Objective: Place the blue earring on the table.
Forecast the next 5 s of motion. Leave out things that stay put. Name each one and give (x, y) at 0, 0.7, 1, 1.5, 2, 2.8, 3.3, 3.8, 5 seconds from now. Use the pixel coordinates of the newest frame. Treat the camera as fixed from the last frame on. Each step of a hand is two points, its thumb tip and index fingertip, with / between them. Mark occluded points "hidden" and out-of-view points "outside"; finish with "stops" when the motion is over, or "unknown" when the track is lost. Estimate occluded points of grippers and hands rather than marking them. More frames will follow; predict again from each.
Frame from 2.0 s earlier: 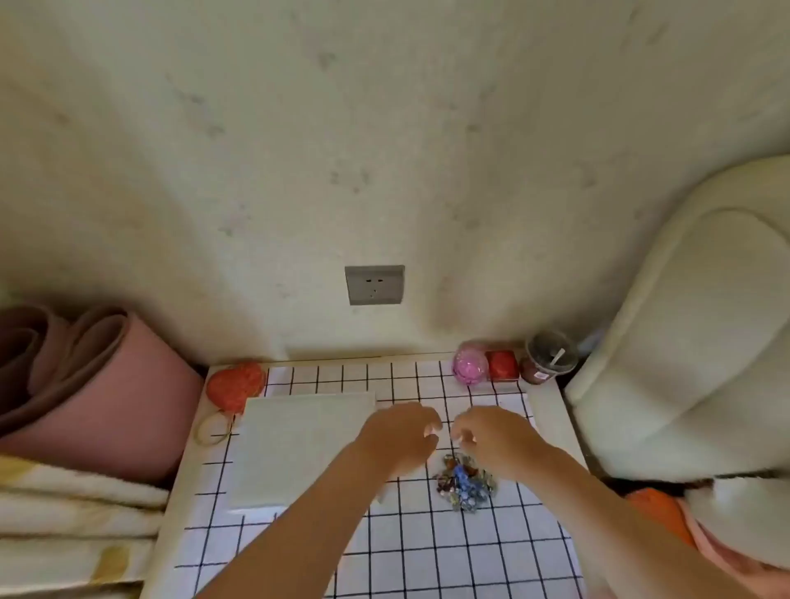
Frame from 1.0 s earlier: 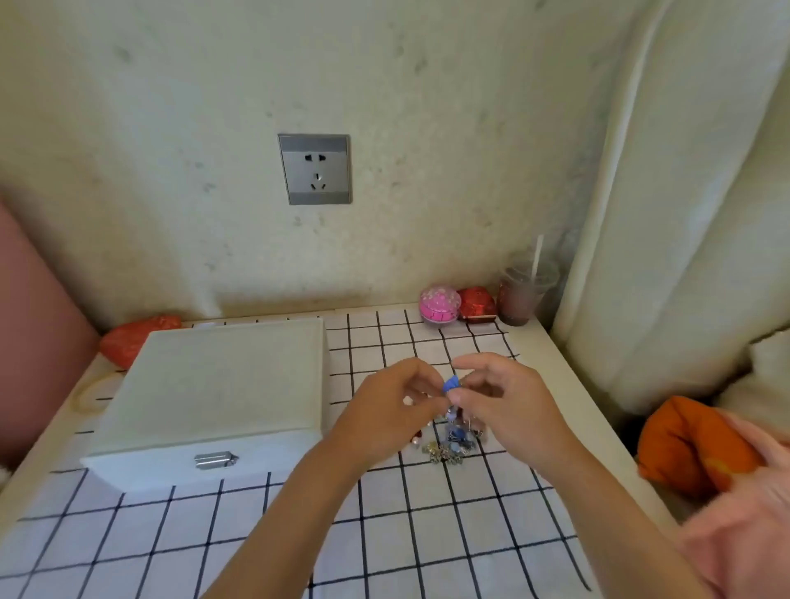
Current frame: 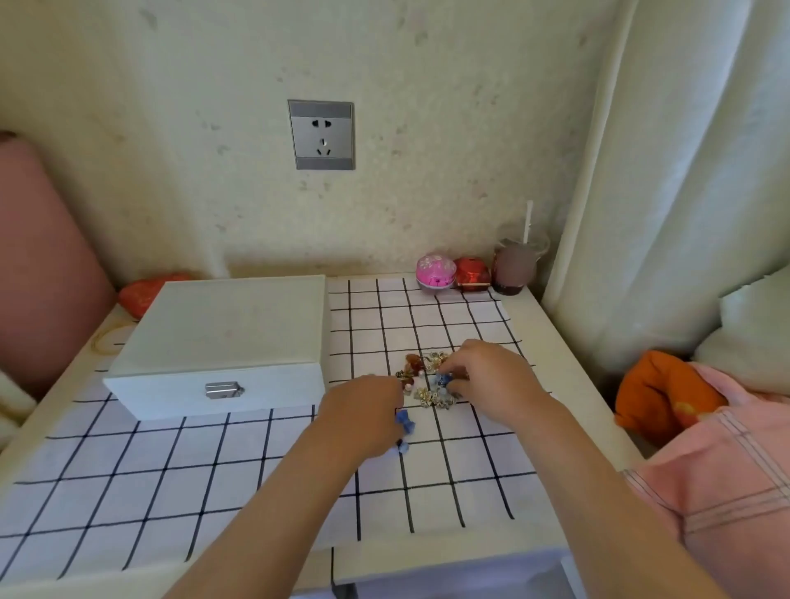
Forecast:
blue flower earring: (402, 427) (397, 433) (397, 433) (323, 465) (272, 462) (160, 476) (147, 475) (126, 495) (117, 497)
blue flower earring: (443, 382) (450, 362) (435, 362) (393, 442) (317, 446) (210, 476) (169, 475) (141, 486) (139, 496)
left hand: (397, 415)/(401, 414) (451, 353)/(449, 338) (430, 357)/(434, 357) (319, 459)/(320, 457) (291, 470)/(291, 469) (148, 485)/(164, 462) (142, 494)/(151, 454) (112, 514)/(115, 487) (397, 357)/(410, 339)
right hand: (445, 378)/(432, 363) (456, 345)/(444, 341) (438, 337)/(433, 335) (391, 432)/(384, 430) (308, 449)/(298, 409) (209, 453)/(203, 442) (152, 492)/(162, 468) (124, 512)/(127, 478) (451, 350)/(438, 345)

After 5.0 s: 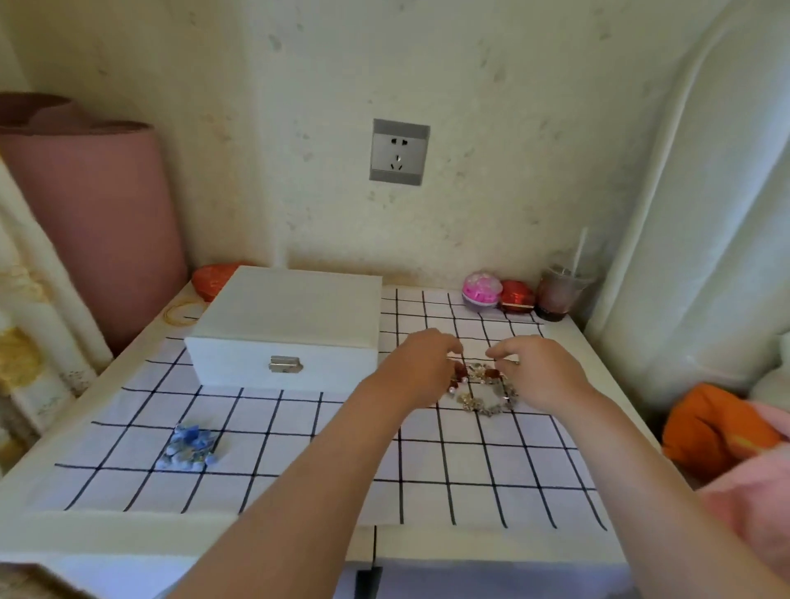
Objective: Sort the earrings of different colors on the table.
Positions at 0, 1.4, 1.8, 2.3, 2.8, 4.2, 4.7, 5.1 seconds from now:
amber flower drop earring: (458, 369) (444, 360) (449, 366) (446, 376) (423, 414) (275, 438) stops
amber flower drop earring: hidden hidden hidden (455, 368) (464, 351) (295, 443) stops
left hand: (449, 356)/(461, 342) (446, 362)/(450, 356) (448, 371)/(455, 364) (446, 375)/(450, 373) (432, 408)/(438, 406) (277, 436)/(287, 422) (365, 409)/(367, 390) (451, 385)/(459, 373)
right hand: (499, 359)/(486, 353) (483, 373)/(456, 369) (473, 381)/(461, 373) (455, 363)/(450, 357) (472, 331)/(451, 334) (289, 443)/(283, 430) (388, 386)/(378, 375) (477, 371)/(464, 364)

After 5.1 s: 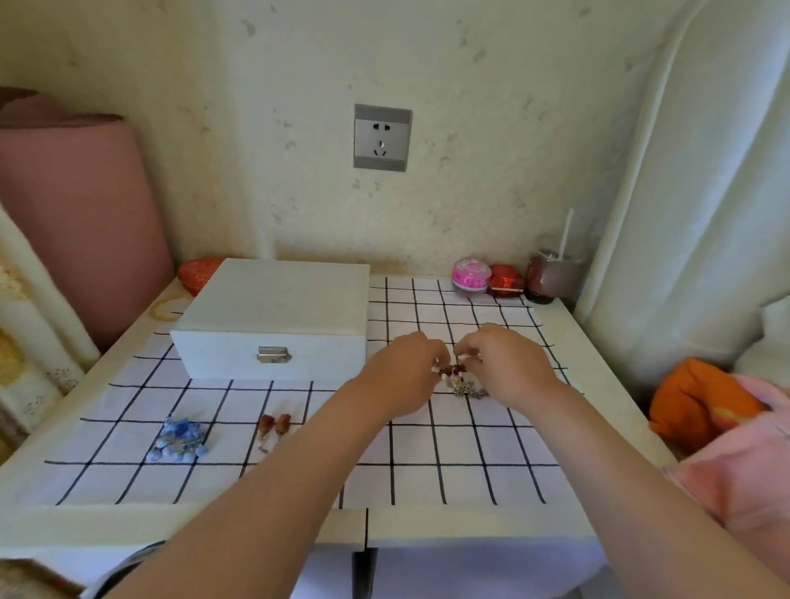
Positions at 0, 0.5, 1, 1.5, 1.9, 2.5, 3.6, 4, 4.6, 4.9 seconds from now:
dark red earring: (446, 371) (448, 366) (447, 359) (426, 398) (393, 435) (380, 434) (370, 433) stops
dark red earring: (458, 368) (464, 367) (458, 372) (450, 378) (424, 433) (410, 432) (380, 432) stops
left hand: (440, 369)/(448, 358) (447, 368)/(448, 348) (444, 347)/(452, 337) (428, 382)/(440, 390) (395, 431)/(404, 431) (383, 441)/(385, 432) (373, 422)/(372, 403) (431, 375)/(442, 370) (436, 381)/(438, 381) (426, 392)/(434, 384)
right hand: (466, 355)/(453, 349) (474, 352)/(457, 353) (471, 344)/(468, 348) (449, 372)/(444, 371) (422, 413)/(416, 410) (407, 434)/(405, 425) (379, 433)/(377, 414) (492, 373)/(485, 368) (449, 384)/(451, 377) (462, 374)/(452, 366)

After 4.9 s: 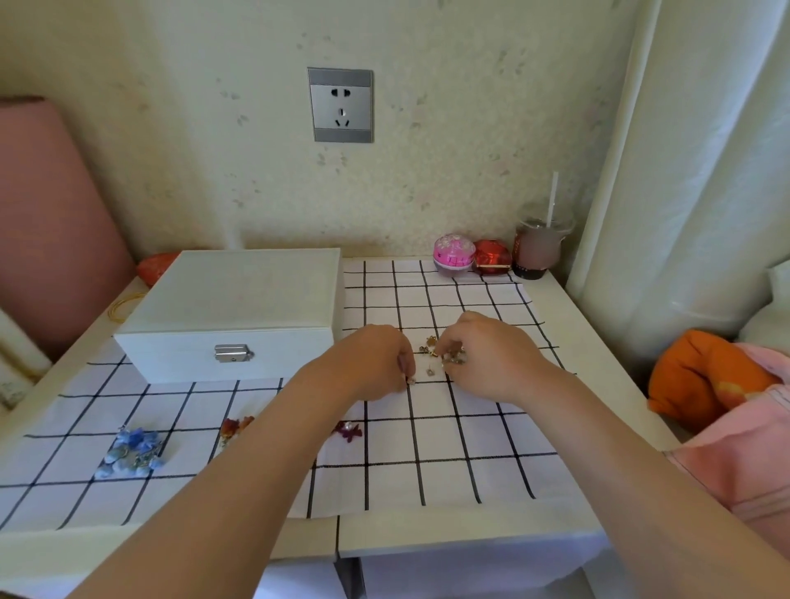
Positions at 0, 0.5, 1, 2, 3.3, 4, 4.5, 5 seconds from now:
pale square stud earring: (410, 380) (410, 396) hidden hidden hidden (331, 491) stops
gold earring: hidden hidden hidden hidden hidden hidden (457, 340) (422, 427)
left hand: (405, 382)/(413, 374) (405, 388)/(411, 391) (395, 462)/(401, 468) (324, 477)/(330, 478) (454, 364)/(464, 356) (417, 389)/(420, 378) (405, 401)/(417, 379) (398, 434)/(404, 428)
right hand: (442, 361)/(432, 352) (425, 365)/(419, 362) (406, 439)/(401, 436) (350, 491)/(347, 484) (475, 358)/(463, 357) (457, 341)/(444, 336) (458, 328)/(457, 331) (423, 429)/(415, 422)

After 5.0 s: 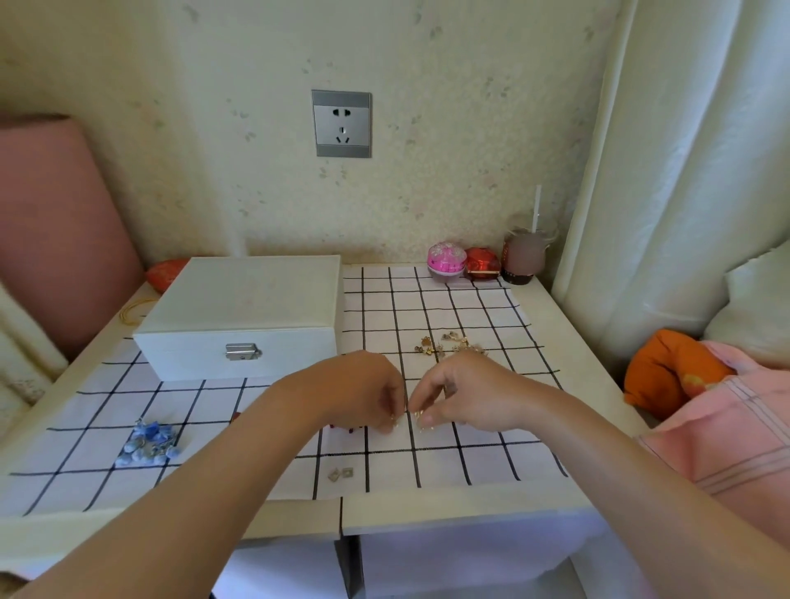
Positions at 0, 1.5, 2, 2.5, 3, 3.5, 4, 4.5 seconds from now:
gold earring: (401, 416) (386, 430) stops
gold earring: (417, 417) (396, 438) stops
silver crystal earring: hidden hidden hidden hidden (425, 366) (424, 422) (425, 427) (430, 434)
silver crystal earring: hidden hidden hidden hidden (450, 363) (451, 434) (449, 435) (443, 434)
left hand: (395, 425)/(401, 419) (406, 386)/(414, 379) (435, 369)/(449, 366) (448, 374)/(454, 370) (432, 378)/(434, 364) (429, 431)/(438, 424) (420, 416)/(433, 410) (436, 428)/(445, 412)
right hand: (417, 419)/(410, 413) (462, 358)/(453, 351) (458, 358)/(444, 360) (453, 361)/(454, 364) (453, 363)/(451, 363) (454, 431)/(444, 429) (449, 432)/(444, 430) (460, 399)/(454, 398)

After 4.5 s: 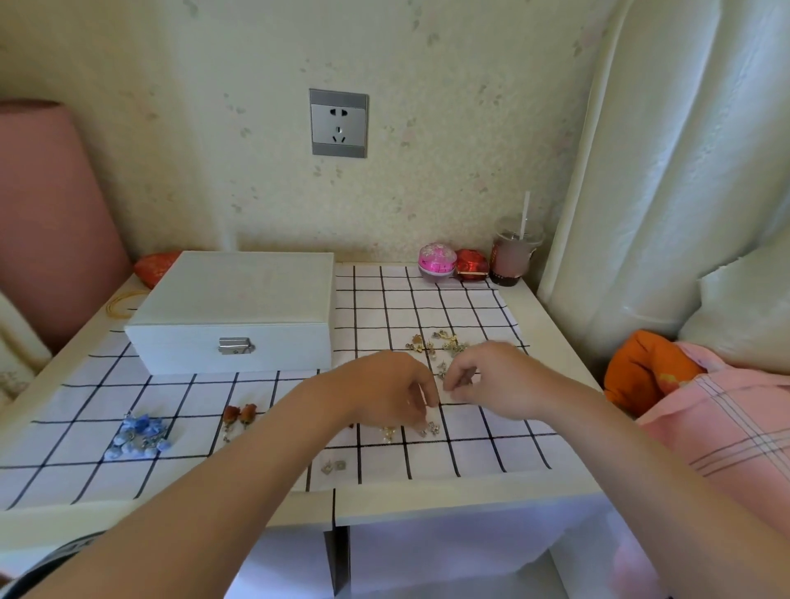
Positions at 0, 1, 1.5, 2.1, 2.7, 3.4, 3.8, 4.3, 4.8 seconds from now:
dark silver stud earring: hidden hidden (445, 376) (477, 420) stops
small silver earring: hidden hidden hidden hidden hidden (453, 334) (442, 365) (415, 384) (414, 392)
small silver earring: hidden hidden hidden hidden hidden hidden (471, 365) (454, 374) (428, 393)
left hand: (427, 422)/(436, 407) (448, 377)/(450, 372) (424, 391)/(429, 381) (461, 420)/(461, 405) (439, 368)/(446, 363) (462, 342)/(461, 326) (440, 374)/(445, 359) (408, 385)/(429, 368) (413, 393)/(418, 387)
right hand: (450, 394)/(445, 394) (452, 371)/(448, 373) (447, 377)/(442, 373) (483, 421)/(469, 410) (488, 366)/(473, 364) (451, 336)/(452, 331) (467, 350)/(462, 350) (452, 374)/(450, 374) (429, 396)/(424, 390)

